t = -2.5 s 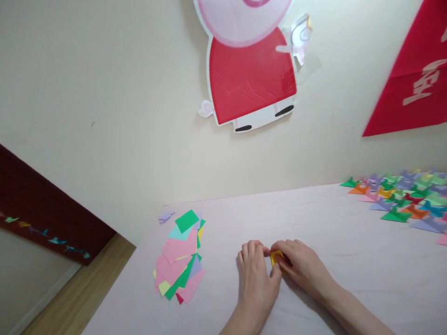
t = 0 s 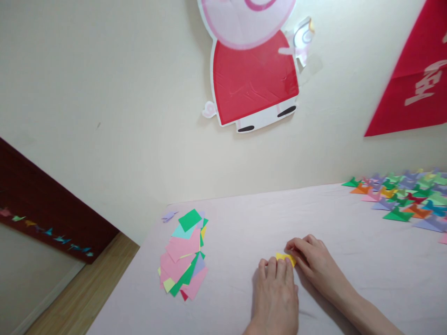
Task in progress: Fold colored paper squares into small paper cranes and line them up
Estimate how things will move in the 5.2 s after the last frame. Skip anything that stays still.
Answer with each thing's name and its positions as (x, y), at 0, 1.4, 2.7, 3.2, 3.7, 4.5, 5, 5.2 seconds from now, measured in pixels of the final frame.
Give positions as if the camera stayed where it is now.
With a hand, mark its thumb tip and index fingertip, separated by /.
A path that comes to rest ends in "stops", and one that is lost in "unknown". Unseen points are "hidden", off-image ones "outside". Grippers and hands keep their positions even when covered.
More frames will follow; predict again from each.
yellow origami paper: (286, 260) (287, 263) (284, 264) (288, 268) (285, 274) stops
left hand: (298, 284)/(290, 259) (298, 298)/(281, 264) (293, 295)/(275, 266) (283, 272)/(279, 253) (274, 281)/(291, 271) (282, 271)/(292, 273) (284, 267)/(288, 267) (282, 269)/(288, 268)
right hand: (291, 250)/(287, 253) (300, 248)/(287, 236) (299, 258)/(283, 257) (290, 251)/(281, 245) (298, 274)/(292, 271) (295, 267)/(292, 276) (292, 262)/(295, 271) (290, 261)/(293, 269)

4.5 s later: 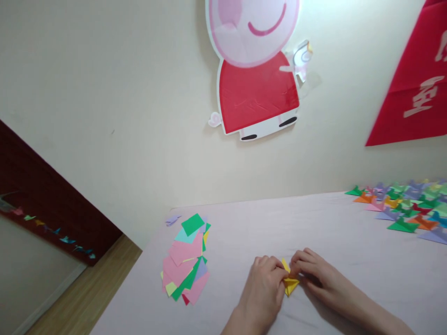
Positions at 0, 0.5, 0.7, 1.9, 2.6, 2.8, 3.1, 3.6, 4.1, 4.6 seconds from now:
yellow origami paper: (288, 279) (293, 281) (290, 280) (287, 273) (290, 265) (292, 265) (290, 263) (289, 268) stops
left hand: (283, 279)/(294, 281) (286, 274)/(290, 275) (284, 277)/(290, 276) (285, 262)/(287, 263) unknown
right hand: (297, 275)/(294, 284) (294, 270)/(297, 279) (292, 268)/(295, 277) (288, 264)/(294, 271) (291, 263)/(284, 265) (293, 262)/(286, 266) (290, 258)/(288, 266) (290, 259)/(286, 263) (287, 260)/(284, 264) (295, 257)/(289, 258)

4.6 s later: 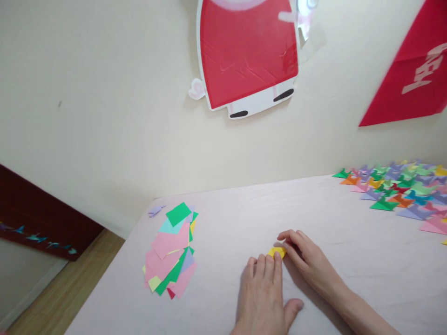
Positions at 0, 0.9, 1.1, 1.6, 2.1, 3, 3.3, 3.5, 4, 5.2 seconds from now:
yellow origami paper: (277, 252) (276, 252) (278, 253) (278, 253) (273, 256) (277, 253) (276, 255) (275, 256) (275, 257) (269, 243)
left hand: (305, 300)/(278, 255) (303, 297)/(278, 253) (303, 298)/(280, 254) (304, 301)/(280, 255) (292, 307)/(265, 260) (281, 265)/(275, 251) (279, 265)/(275, 249) (278, 263)/(276, 254) (277, 255)/(278, 255) (261, 241)/(263, 250)
right hand: (285, 242)/(278, 243) (282, 243)/(276, 245) (284, 241)/(279, 239) (291, 238)/(280, 228) (283, 243)/(274, 228) (296, 244)/(280, 240) (292, 256)/(283, 259) (289, 253)/(282, 258) (280, 251)/(281, 257) (286, 239)/(285, 246)

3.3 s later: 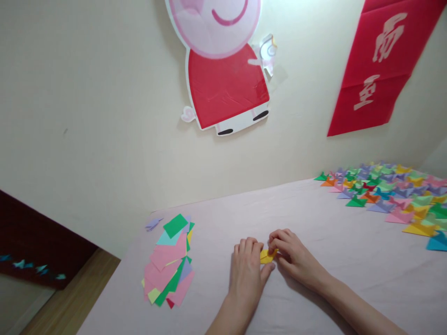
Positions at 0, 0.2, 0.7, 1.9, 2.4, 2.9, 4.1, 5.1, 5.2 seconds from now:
yellow origami paper: (267, 256) (267, 257) (266, 258) (259, 245) (257, 242) (263, 250) (259, 248) stops
left hand: (271, 266)/(266, 251) (270, 264)/(267, 255) (267, 256)/(268, 256) (252, 244)/(254, 252) (257, 246)/(259, 248) (262, 246)/(262, 255) (258, 246)/(260, 253) (255, 243)/(255, 245) (256, 243)/(255, 247)
right hand: (281, 256)/(272, 259) (278, 253)/(272, 258) (270, 252)/(271, 258) (273, 239)/(274, 247) (261, 241)/(262, 245) (262, 241)/(264, 246) (260, 243)/(263, 248) (259, 245)/(264, 254) (259, 245)/(262, 253)

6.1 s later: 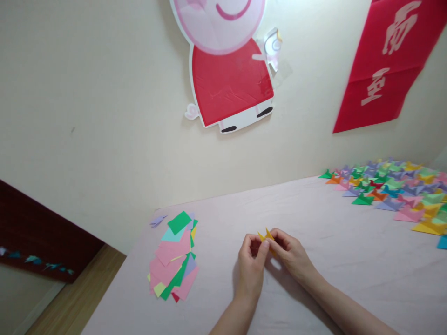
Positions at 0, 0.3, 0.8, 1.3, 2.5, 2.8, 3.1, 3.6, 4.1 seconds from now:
left hand: (266, 239)/(264, 245) (265, 241)/(265, 248) (264, 240)/(263, 245) (267, 242)/(267, 246) (266, 243)/(267, 250) (268, 247)/(265, 258) (270, 250)/(268, 256) (270, 249)/(270, 255) (263, 238)/(266, 246)

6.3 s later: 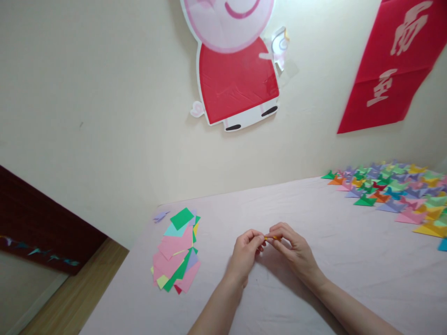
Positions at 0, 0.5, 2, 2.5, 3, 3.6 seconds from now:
left hand: (265, 237)/(265, 243) (265, 239)/(265, 243) (264, 237)/(265, 243) (262, 234)/(260, 241) (256, 233)/(258, 235) (256, 233)/(257, 237)
right hand: (268, 238)/(267, 242) (269, 237)/(268, 241) (268, 234)/(266, 227) (267, 236)/(265, 236) (267, 239)/(263, 238) (267, 240)/(263, 241)

